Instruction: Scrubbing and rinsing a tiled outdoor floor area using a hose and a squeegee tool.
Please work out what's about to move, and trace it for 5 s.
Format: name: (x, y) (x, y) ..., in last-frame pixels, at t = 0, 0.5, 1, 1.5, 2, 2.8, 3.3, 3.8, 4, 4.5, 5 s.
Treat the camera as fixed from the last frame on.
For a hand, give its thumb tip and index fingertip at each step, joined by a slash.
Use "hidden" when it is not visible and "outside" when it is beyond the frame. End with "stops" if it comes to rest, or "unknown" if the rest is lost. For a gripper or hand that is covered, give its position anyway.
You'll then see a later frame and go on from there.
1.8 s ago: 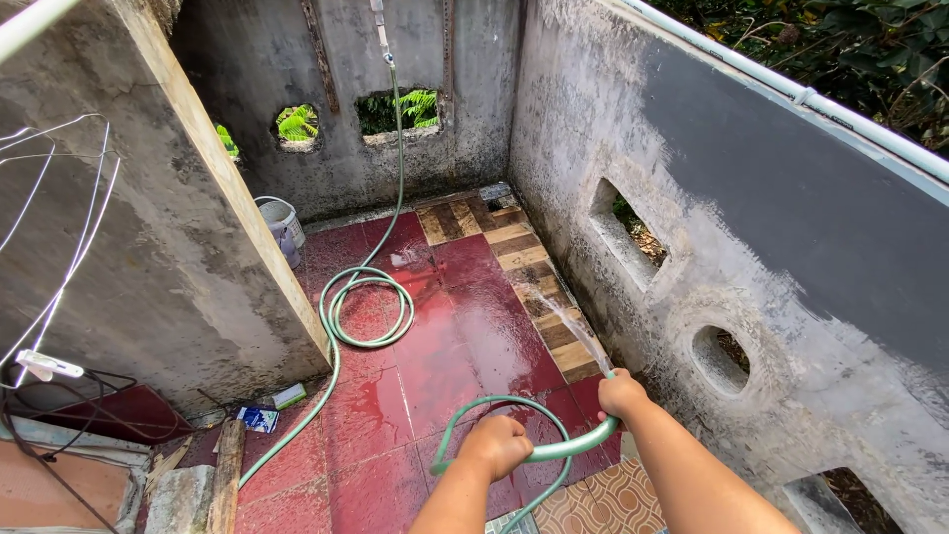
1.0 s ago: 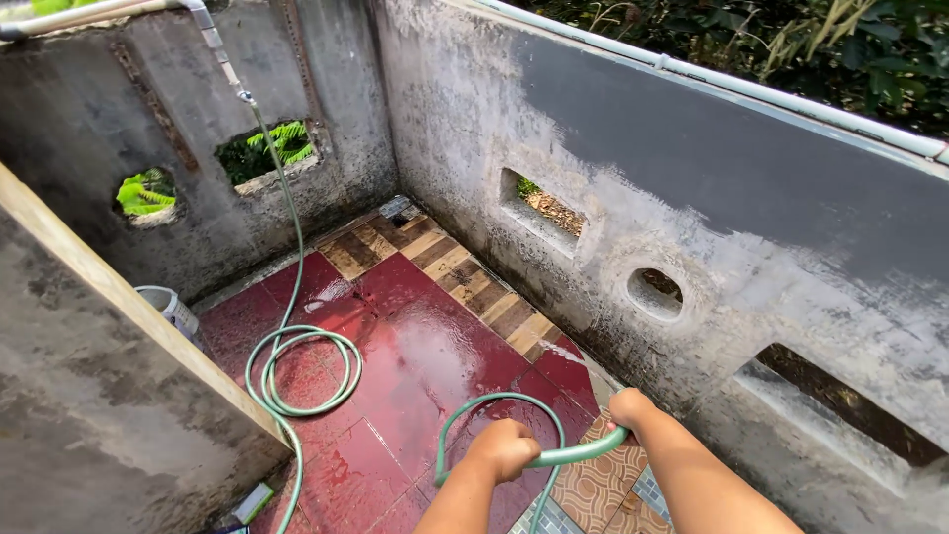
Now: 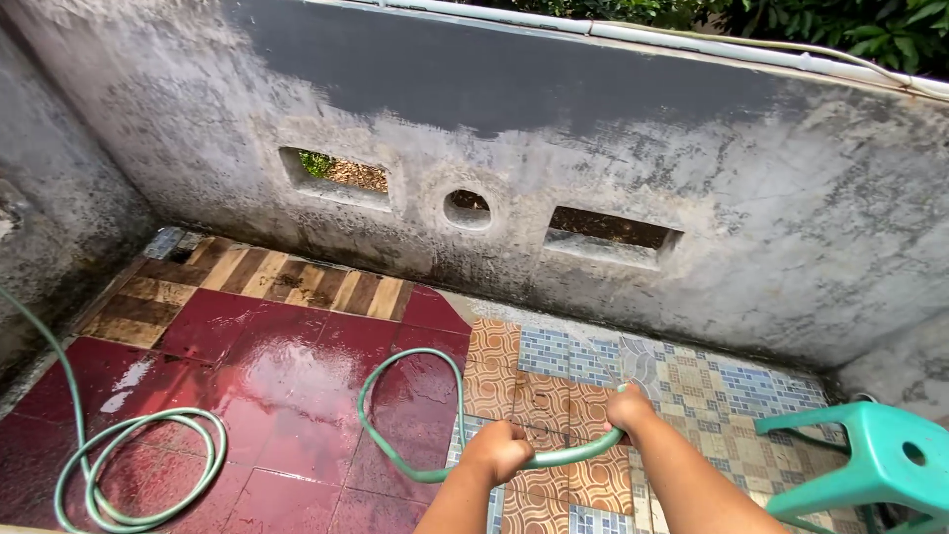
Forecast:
green garden hose: (564, 455) (579, 477) (531, 461) (560, 495) outside outside outside outside outside outside outside
left hand: (525, 453)/(525, 455) (544, 469)/(544, 472) (493, 436)/(489, 448) (519, 463)/(514, 483) (563, 506)/(553, 518) outside outside (636, 509)/(611, 525) (623, 519)/outside (573, 503)/(553, 523) outside
right hand: (615, 398)/(616, 387) (633, 418)/(640, 401) (589, 410)/(593, 393) (639, 457)/(662, 448) (691, 516)/(720, 510) outside outside/(820, 530) (743, 511)/(758, 501) (722, 519)/(724, 506) (675, 517)/(665, 514) outside

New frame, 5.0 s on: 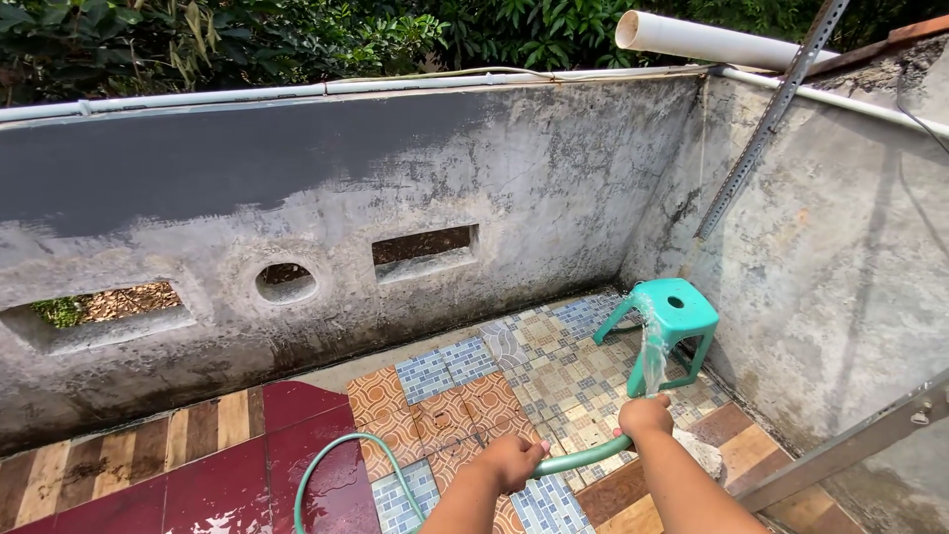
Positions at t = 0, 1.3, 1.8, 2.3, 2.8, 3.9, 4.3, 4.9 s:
green garden hose: (575, 460) (616, 401) (619, 394) (612, 400) (612, 412) (642, 434) (650, 439) (637, 404)
left hand: (547, 443)/(533, 473) (586, 390)/(575, 421) (589, 379)/(580, 416) (581, 385)/(571, 420) (582, 394)/(573, 426) (615, 409)/(603, 436) (625, 413)/(612, 434) (611, 394)/(599, 424)
right hand: (631, 407)/(658, 404) (664, 339)/(682, 336) (666, 330)/(681, 327) (653, 336)/(671, 335) (651, 353)/(662, 347) (684, 416)/(691, 417) (699, 409)/(716, 412) (690, 339)/(703, 340)

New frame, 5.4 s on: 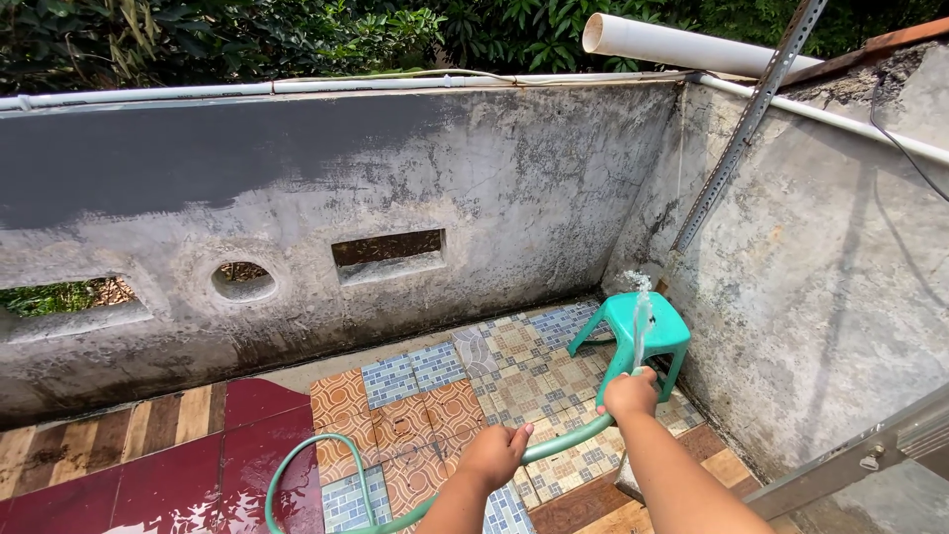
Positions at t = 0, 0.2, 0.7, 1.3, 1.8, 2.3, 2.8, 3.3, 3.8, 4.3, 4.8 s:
green garden hose: (565, 442) (562, 443) (551, 450) (521, 458) (503, 472) (495, 468) (486, 471) (485, 462) (476, 461) (478, 462) (458, 464)
left hand: (530, 426)/(518, 458) (528, 428)/(515, 461) (514, 433)/(503, 464) (474, 428)/(465, 460) (453, 434)/(442, 465) (449, 439)/(437, 468) (436, 438)/(426, 467) (437, 437)/(426, 468) (426, 435)/(415, 465) (430, 435)/(421, 463) (409, 435)/(402, 463)
right hand: (626, 374)/(641, 372) (622, 375)/(637, 373) (607, 385)/(625, 384) (573, 421)/(575, 417) (552, 444)/(550, 449) (559, 426)/(575, 421) (547, 440)/(546, 438) (546, 425)/(562, 424) (536, 420)/(541, 415) (543, 424)/(554, 421) (504, 423)/(503, 427)

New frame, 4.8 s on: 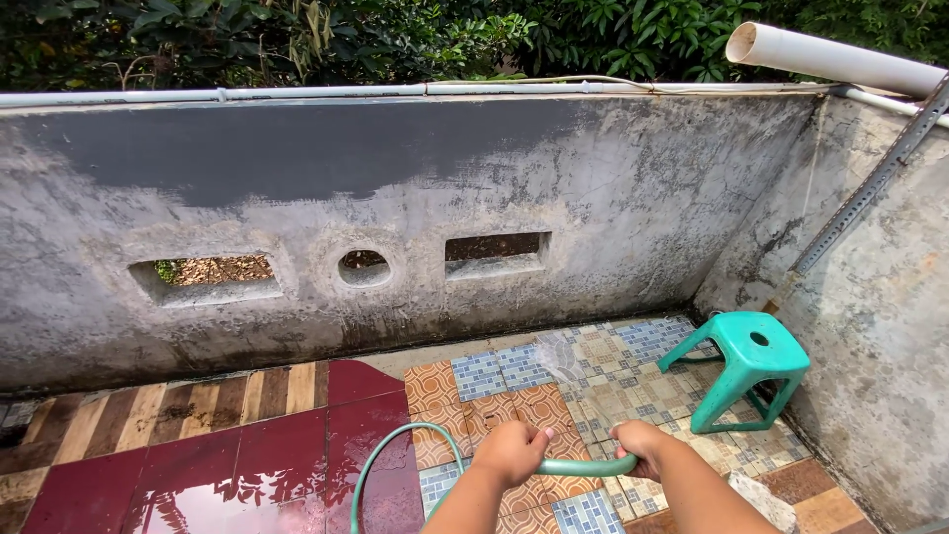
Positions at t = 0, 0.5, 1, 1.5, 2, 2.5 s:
green garden hose: (580, 467) (573, 468) (551, 467) (552, 451) (551, 439) (540, 439)
left hand: (551, 432)/(539, 459) (543, 434)/(533, 458) (517, 436)/(507, 462) (527, 422)/(517, 454) (525, 428)/(516, 460) (531, 426)/(530, 469)
right hand: (613, 432)/(611, 436) (607, 431)/(603, 434) (575, 429)/(573, 436) (564, 411)/(564, 417) (551, 390)/(554, 400) (531, 382)/(534, 396)

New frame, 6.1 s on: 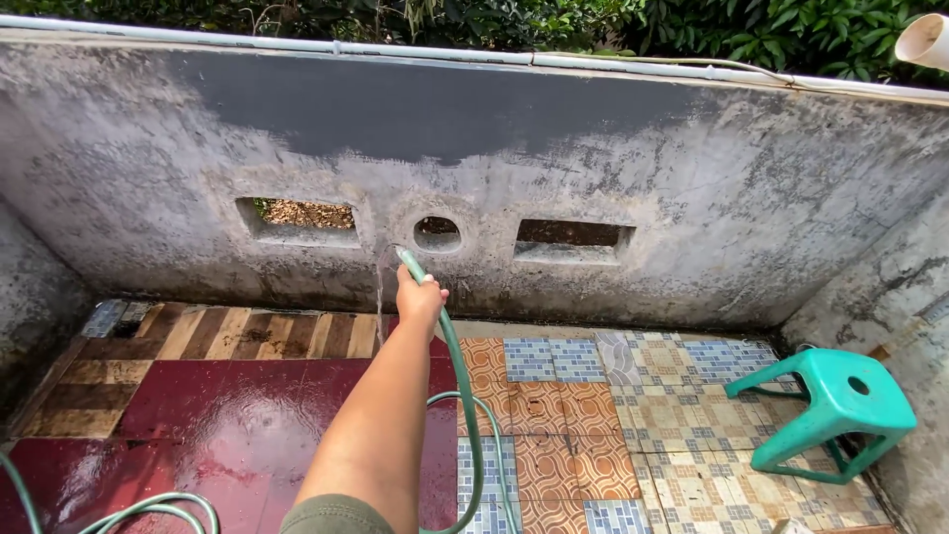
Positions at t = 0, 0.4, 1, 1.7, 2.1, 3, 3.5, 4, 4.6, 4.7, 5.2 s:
green garden hose: (461, 378) (476, 369) (643, 329) (831, 479) outside outside outside outside outside (770, 484) (616, 357)
left hand: (429, 280)/(409, 263) (463, 274)/(447, 252) (651, 345)/(636, 341) (847, 502)/(818, 496) outside outside outside outside (751, 397)/(726, 409) (715, 359)/(694, 374) (530, 301)/(525, 317)

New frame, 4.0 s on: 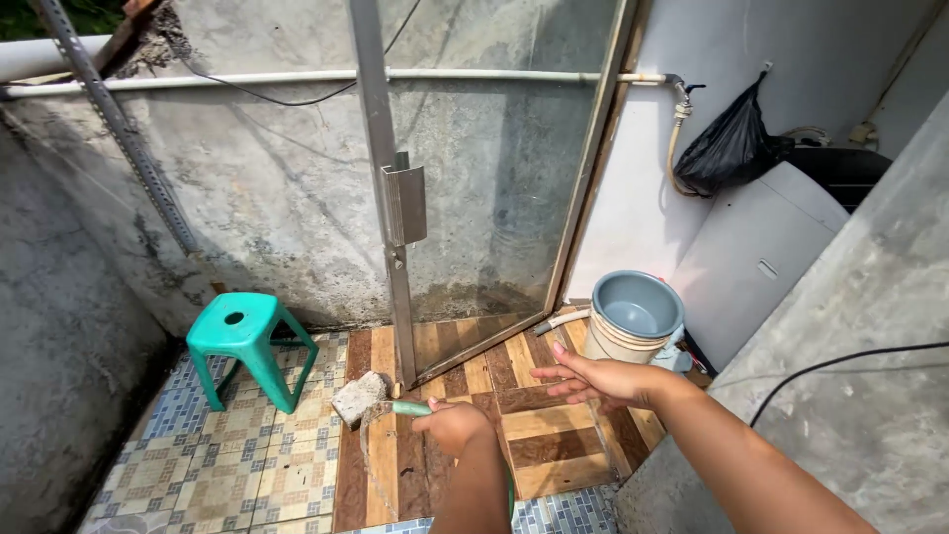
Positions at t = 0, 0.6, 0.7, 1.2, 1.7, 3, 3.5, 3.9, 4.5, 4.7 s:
green garden hose: (414, 409) (256, 481) (202, 493) outside outside outside outside outside outside outside
left hand: (430, 398)/(429, 419) (88, 493)/(101, 520) (2, 532)/outside outside unknown
right hand: (555, 344)/(535, 372) (136, 390)/(151, 429) (39, 422)/(65, 465) outside unknown

